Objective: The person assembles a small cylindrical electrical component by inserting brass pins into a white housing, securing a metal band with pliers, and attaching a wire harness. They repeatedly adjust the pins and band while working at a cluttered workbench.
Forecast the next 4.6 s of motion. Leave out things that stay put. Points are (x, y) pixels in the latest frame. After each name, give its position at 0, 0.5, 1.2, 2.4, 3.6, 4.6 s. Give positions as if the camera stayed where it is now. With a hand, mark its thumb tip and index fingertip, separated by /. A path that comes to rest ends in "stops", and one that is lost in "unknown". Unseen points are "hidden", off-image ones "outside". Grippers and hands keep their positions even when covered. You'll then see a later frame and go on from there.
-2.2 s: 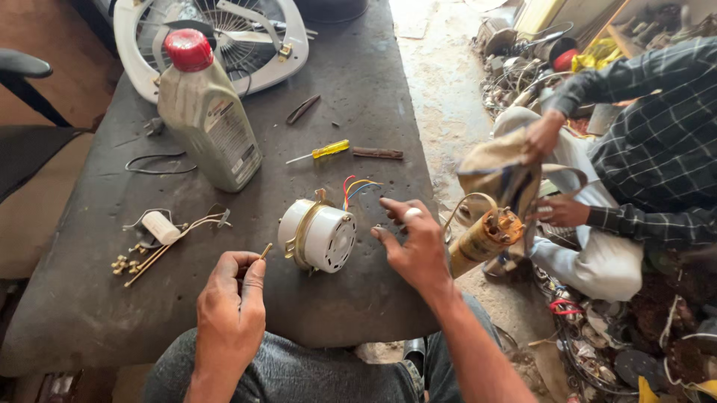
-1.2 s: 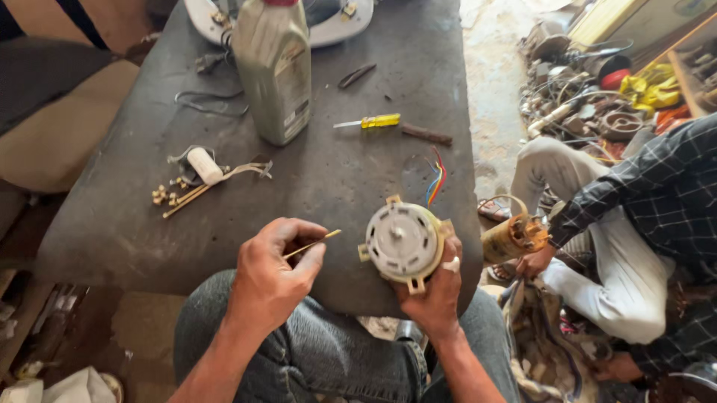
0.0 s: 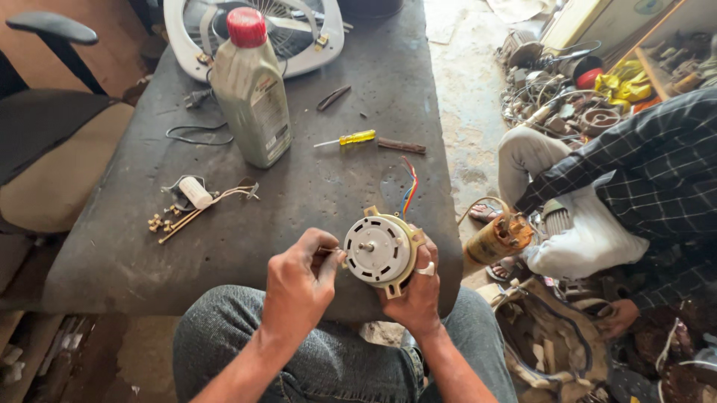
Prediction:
white cylindrical motor with brass band and colored wires: (380, 250) (378, 246) (369, 240) (352, 241) (346, 237) (334, 217)
long brass bolt: (330, 250) (342, 243) (321, 234) (300, 227) hidden hidden
left hand: (342, 251)/(336, 240) (342, 250)/(333, 215) (325, 238)/(315, 213) (309, 226)/(294, 210) (332, 269)/(313, 215) (351, 241)/(294, 205)
right hand: (374, 273)/(414, 232) (372, 271)/(413, 230) (362, 268)/(404, 219) (372, 212)/(368, 203) (394, 232)/(403, 216) (401, 220)/(404, 210)

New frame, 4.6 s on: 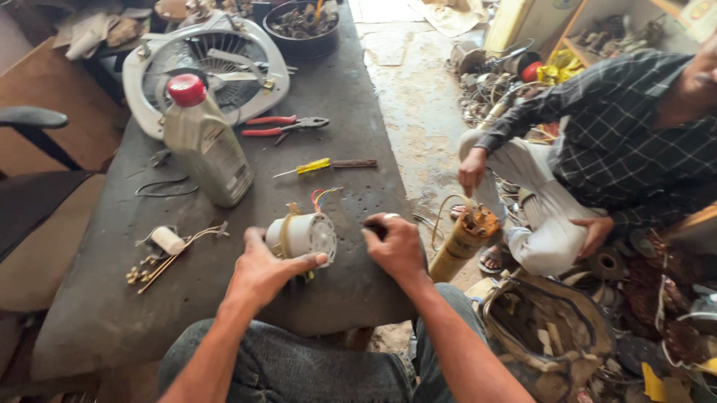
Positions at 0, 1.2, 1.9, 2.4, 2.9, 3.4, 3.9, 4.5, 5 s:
white cylindrical motor with brass band and colored wires: (303, 240) (308, 247) (307, 248) (308, 249) (299, 251) (292, 254) (287, 253) (288, 255) (307, 245)
left hand: (319, 257)/(264, 236) (332, 265)/(277, 242) (330, 266)/(277, 246) (331, 267)/(276, 243) (321, 275)/(259, 253) (304, 268)/(302, 268) (293, 272)/(285, 260) (284, 259)/(280, 238) (325, 264)/(270, 243)
right hand: (366, 230)/(367, 221) (348, 272)/(343, 267) (348, 253)/(348, 289) (347, 251)/(350, 306) (337, 286)/(340, 278) (331, 274)/(331, 266) (432, 286)/(436, 287) (370, 288)/(386, 261) (347, 275)/(342, 264)

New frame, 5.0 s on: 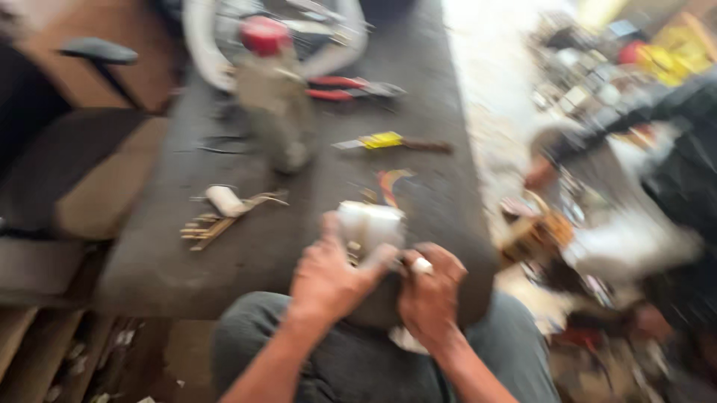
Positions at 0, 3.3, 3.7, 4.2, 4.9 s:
long brass bolt: (213, 234) (213, 234) (213, 234) (243, 238) (419, 325)
left hand: (389, 255)/(331, 221) (174, 244)/(171, 227) (218, 252)/(205, 244) (237, 253)/(225, 254) (405, 356)/(398, 314)
right hand: (407, 269)/(405, 257) (568, 296)/(581, 287) (433, 241)/(437, 228) (437, 247)/(441, 238) (410, 348)/(393, 337)

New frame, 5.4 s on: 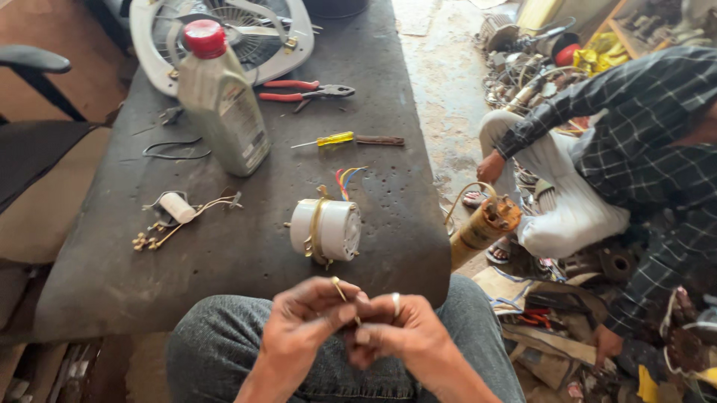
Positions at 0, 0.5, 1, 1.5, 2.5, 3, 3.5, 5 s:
white cylindrical motor with brass band and colored wires: (325, 229) (325, 229) (325, 229) (337, 227) (341, 228) (334, 228) (335, 229) (347, 231)
long brass bolt: (346, 300) (328, 231) (247, 206) (273, 220) (298, 216) (294, 214) (300, 221) (294, 229)
left hand: (348, 309)/(353, 293) (334, 226)/(341, 201) (244, 199)/(241, 194) (255, 213)/(247, 210) (282, 209)/(273, 203) (279, 207)/(269, 200) (285, 213)/(276, 204) (293, 223)/(280, 218)
right hand: (362, 332)/(352, 325) (361, 251)/(358, 240) (386, 200)/(383, 191) (377, 203)/(376, 177) (353, 269)/(375, 210) (354, 267)/(376, 209) (355, 267)/(376, 209) (349, 271)/(373, 215)

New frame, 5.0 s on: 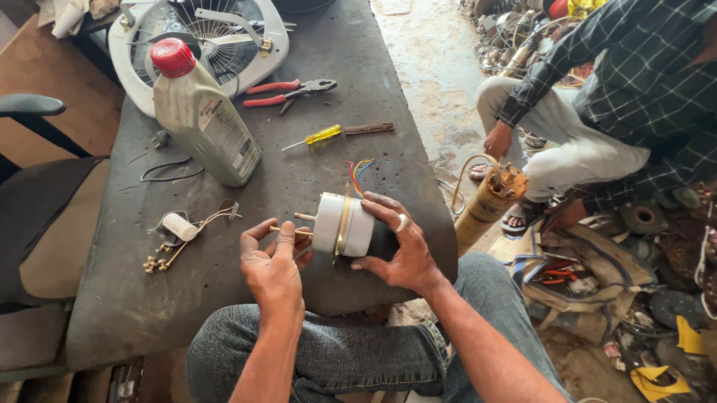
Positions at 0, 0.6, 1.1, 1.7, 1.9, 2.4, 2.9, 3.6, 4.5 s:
left hand: (289, 225)/(276, 221) (288, 222)/(278, 221) (290, 222)/(279, 215) (292, 220)/(288, 222) (294, 223)/(280, 221) (298, 229)/(278, 218) (305, 219)/(279, 204) (289, 222)/(277, 209) (297, 223)/(280, 211)

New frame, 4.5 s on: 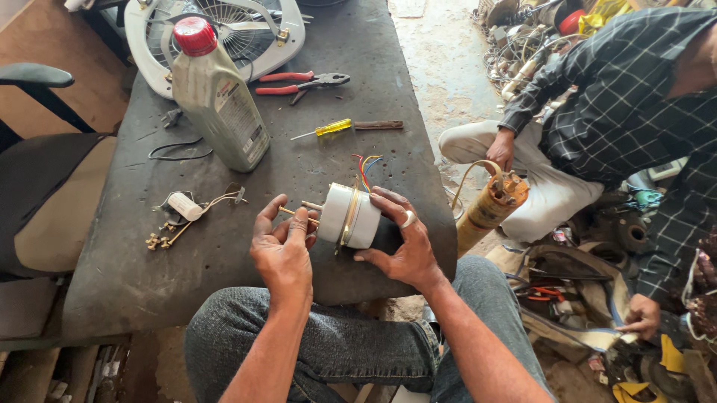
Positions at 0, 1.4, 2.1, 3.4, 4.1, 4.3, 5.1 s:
white cylindrical motor with brass band and colored wires: (350, 217) (348, 216) (394, 222) stops
long brass bolt: (299, 216) (300, 210) (412, 231) (410, 234) (412, 228) (422, 231) hidden
left hand: (302, 211)/(285, 198) (308, 208)/(289, 196) (414, 239)/(412, 228) (410, 254)/(373, 192) stops
right hand: (354, 258)/(374, 197) (354, 256)/(373, 194) (425, 255)/(438, 217) (412, 237)/(409, 226) (410, 234)/(415, 223) (415, 234)/(420, 227) (409, 235)/(408, 224)

